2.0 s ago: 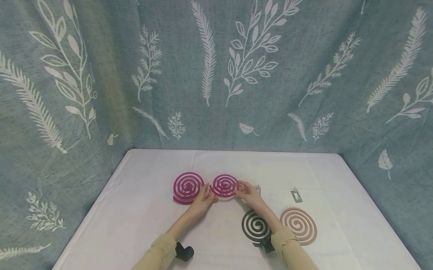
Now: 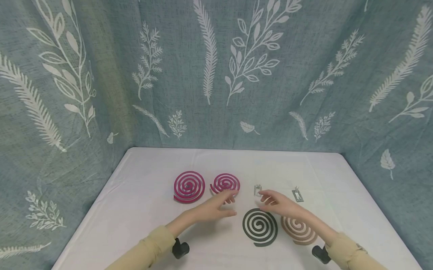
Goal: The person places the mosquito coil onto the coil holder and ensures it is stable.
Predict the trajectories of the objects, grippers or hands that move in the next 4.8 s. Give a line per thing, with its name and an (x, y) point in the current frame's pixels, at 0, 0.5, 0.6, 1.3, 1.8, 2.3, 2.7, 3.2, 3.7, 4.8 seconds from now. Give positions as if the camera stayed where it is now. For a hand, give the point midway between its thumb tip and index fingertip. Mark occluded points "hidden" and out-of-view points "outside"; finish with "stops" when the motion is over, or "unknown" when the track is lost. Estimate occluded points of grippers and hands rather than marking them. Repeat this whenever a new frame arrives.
dark green mosquito coil: (260, 226) (260, 226) (260, 226) (260, 226) (260, 222) (260, 221) (259, 219) (259, 216) (259, 204) (261, 177)
left hand: (229, 200) (238, 218) (238, 220) (240, 218) (238, 215) (238, 216) (239, 212) (237, 208) (236, 196) (234, 172)
right hand: (249, 197) (263, 215) (263, 216) (261, 219) (262, 219) (261, 218) (259, 217) (260, 213) (262, 202) (265, 179)

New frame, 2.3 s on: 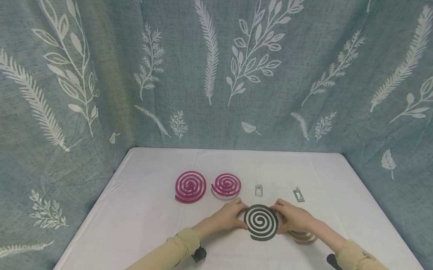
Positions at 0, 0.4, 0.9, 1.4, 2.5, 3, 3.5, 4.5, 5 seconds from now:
dark green mosquito coil: (260, 221) (260, 220) (260, 216) (260, 204) (262, 177) (264, 173) (264, 177) (263, 185) (263, 185)
left hand: (239, 216) (240, 213) (238, 208) (237, 196) (235, 173) (238, 172) (240, 176) (241, 185) (241, 184)
right hand: (262, 218) (260, 217) (260, 213) (263, 202) (266, 179) (268, 174) (268, 179) (265, 186) (265, 185)

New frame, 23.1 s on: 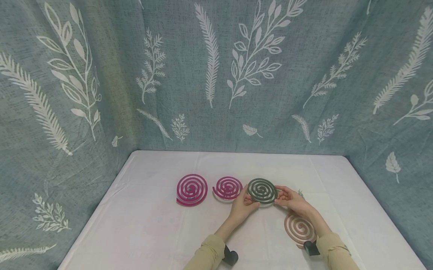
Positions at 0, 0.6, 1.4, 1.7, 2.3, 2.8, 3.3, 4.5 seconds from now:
left hand: (244, 192) (244, 192) (244, 192) (244, 192) (244, 192) (243, 193) (241, 195) (268, 212)

